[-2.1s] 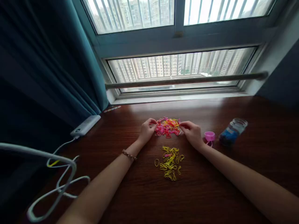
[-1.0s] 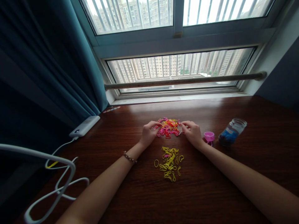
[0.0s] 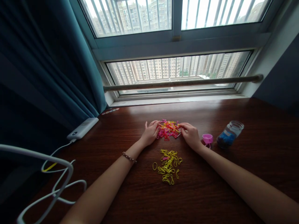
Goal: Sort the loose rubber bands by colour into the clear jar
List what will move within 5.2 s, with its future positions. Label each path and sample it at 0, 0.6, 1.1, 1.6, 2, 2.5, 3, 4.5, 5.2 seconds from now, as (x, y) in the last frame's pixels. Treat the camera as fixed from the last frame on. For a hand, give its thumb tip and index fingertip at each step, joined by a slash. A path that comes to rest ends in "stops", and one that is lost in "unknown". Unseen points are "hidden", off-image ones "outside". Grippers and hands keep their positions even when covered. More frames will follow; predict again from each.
yellow rubber band: hidden (160, 130) (158, 126) (155, 125) (155, 123) (163, 154) hidden hidden hidden
left hand: (159, 127)/(162, 122) (161, 131)/(162, 128) (157, 126)/(157, 126) (156, 125)/(155, 125) (153, 123)/(155, 126) (173, 154)/(171, 154) (163, 132)/(166, 133) (156, 126)/(157, 126) (154, 126)/(156, 124)
right hand: (182, 128)/(177, 126) (180, 128)/(178, 128) (179, 128)/(178, 128) (171, 140)/(168, 141) (170, 144)/(168, 146) (178, 131)/(173, 128) (179, 131)/(175, 129) (178, 129)/(176, 129) (168, 145)/(164, 146)

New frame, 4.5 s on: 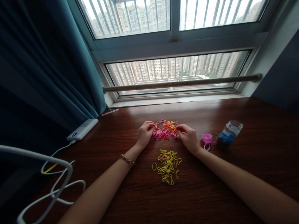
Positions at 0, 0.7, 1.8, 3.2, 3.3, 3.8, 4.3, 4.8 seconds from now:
yellow rubber band: hidden hidden hidden (172, 130) (167, 141) hidden hidden hidden
yellow rubber band: hidden hidden hidden (157, 125) (156, 125) (167, 138) hidden hidden
left hand: (155, 127)/(157, 127) (153, 126)/(155, 124) (164, 130)/(166, 125) (156, 127)/(157, 126) (156, 126)/(156, 125) (167, 135)/(168, 137) (160, 131)/(161, 134) (155, 133)/(162, 131)
right hand: (178, 130)/(175, 129) (167, 146)/(163, 146) (180, 130)/(176, 127) (176, 132)/(171, 131) (173, 139)/(166, 138) (177, 130)/(171, 125) (169, 135)/(166, 128) (170, 134)/(167, 130)

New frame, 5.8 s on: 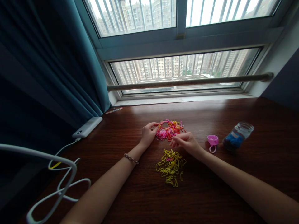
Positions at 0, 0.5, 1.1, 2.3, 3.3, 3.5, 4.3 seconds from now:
twisted yellow rubber band: (159, 125) (186, 190) stops
left hand: (159, 126)/(160, 125) (173, 143)/(176, 141) (161, 126)/(163, 123) (155, 123)/(155, 124) (168, 136)/(170, 137) (167, 133)/(169, 129) (162, 129)/(163, 126)
right hand: (174, 137)/(173, 147) (183, 126)/(179, 131) (181, 128)/(178, 133) (181, 130)/(179, 128) stops

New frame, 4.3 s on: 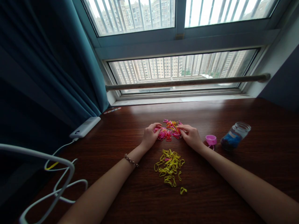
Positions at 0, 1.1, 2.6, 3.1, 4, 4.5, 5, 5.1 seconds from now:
yellow rubber band: hidden hidden (157, 126) (156, 124) (170, 148) hidden hidden hidden
left hand: (161, 129)/(162, 126) (159, 131)/(165, 131) (157, 125)/(159, 124) (156, 124)/(158, 124) (172, 145)/(168, 149) (161, 130)/(164, 128) (159, 133)/(166, 132) (159, 133)/(166, 133)
right hand: (181, 130)/(176, 128) (177, 132)/(172, 131) (183, 127)/(182, 127) (184, 124)/(186, 124) (184, 131)/(181, 129) (181, 132)/(179, 132) (184, 130)/(181, 130) (183, 129)/(181, 129)

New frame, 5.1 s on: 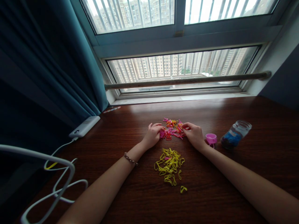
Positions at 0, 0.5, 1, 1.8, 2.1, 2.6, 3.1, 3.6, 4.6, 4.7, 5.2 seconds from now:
yellow rubber band: hidden hidden hidden (168, 135) (170, 145) (170, 145) (168, 147) hidden hidden hidden hidden
left hand: (159, 132)/(166, 132) (157, 129)/(164, 127) (165, 133)/(167, 132) (168, 135)/(168, 137) (168, 134)/(169, 137) (156, 128)/(158, 127) (154, 125)/(157, 121) (166, 132)/(170, 126) (160, 129)/(161, 129) (160, 130)/(161, 129) (158, 127)/(157, 127)
right hand: (183, 128)/(181, 128) (181, 128)/(183, 128) (182, 127)/(180, 126) (171, 142)/(165, 136) (179, 130)/(177, 134) (186, 125)/(183, 126) (172, 144)/(166, 145) (178, 131)/(174, 130) (182, 129)/(177, 129) stops

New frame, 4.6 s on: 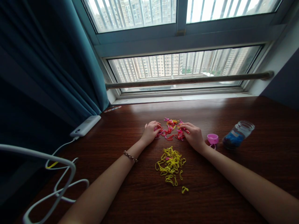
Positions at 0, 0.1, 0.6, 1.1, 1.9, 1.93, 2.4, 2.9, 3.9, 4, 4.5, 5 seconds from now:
left hand: (161, 129)/(162, 129) (161, 130)/(162, 128) (159, 126)/(158, 126) (158, 123)/(158, 126) (168, 129)/(171, 124) (168, 129)/(171, 125) (159, 125)/(160, 125) (160, 126)/(159, 125) (172, 137)/(174, 137) (171, 133)/(174, 128) (167, 130)/(168, 130) (171, 134)/(175, 128)
right hand: (183, 129)/(178, 129) (183, 129)/(178, 129) (183, 129)/(178, 128) (174, 148)/(165, 144) (179, 133)/(173, 130) (179, 133)/(174, 131) (176, 135)/(176, 137) (178, 133)/(176, 135) (182, 129)/(177, 128) (183, 127)/(178, 126) (184, 128)/(180, 127) (180, 132)/(175, 133)

